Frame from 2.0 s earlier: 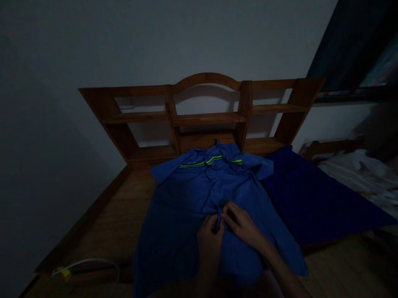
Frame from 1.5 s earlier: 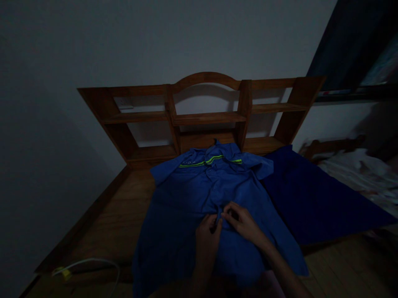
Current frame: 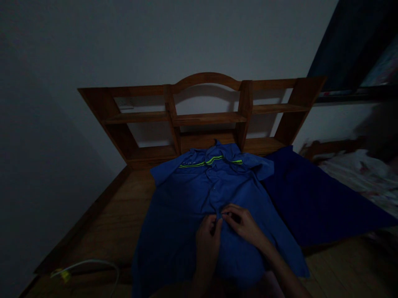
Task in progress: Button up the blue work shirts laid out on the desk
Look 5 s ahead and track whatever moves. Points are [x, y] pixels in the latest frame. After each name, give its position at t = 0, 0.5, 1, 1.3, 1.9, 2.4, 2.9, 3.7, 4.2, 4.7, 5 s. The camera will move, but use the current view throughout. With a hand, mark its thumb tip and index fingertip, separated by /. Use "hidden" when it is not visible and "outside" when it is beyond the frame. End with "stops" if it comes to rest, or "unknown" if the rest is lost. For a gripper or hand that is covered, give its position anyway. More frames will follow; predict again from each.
blue work shirt with neon stripes: [213, 209] [211, 210] [212, 208] [215, 205] [211, 191] stops
left hand: [220, 220]/[221, 220] [204, 229]/[203, 220] unknown
right hand: [225, 215]/[222, 217] [252, 203]/[249, 196] [271, 213]/[269, 210] [276, 181]/[275, 180] [226, 218]/[218, 204] [234, 212]/[227, 214] [233, 214]/[223, 214] [230, 207]/[231, 207] [230, 211]/[227, 216] [228, 212]/[227, 214] [228, 214]/[228, 213]

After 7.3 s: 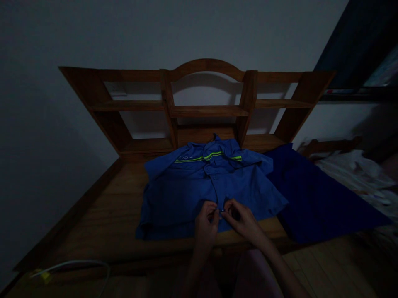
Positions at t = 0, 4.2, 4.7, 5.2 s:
blue work shirt with neon stripes: [210, 185] hidden [202, 214] [200, 218]

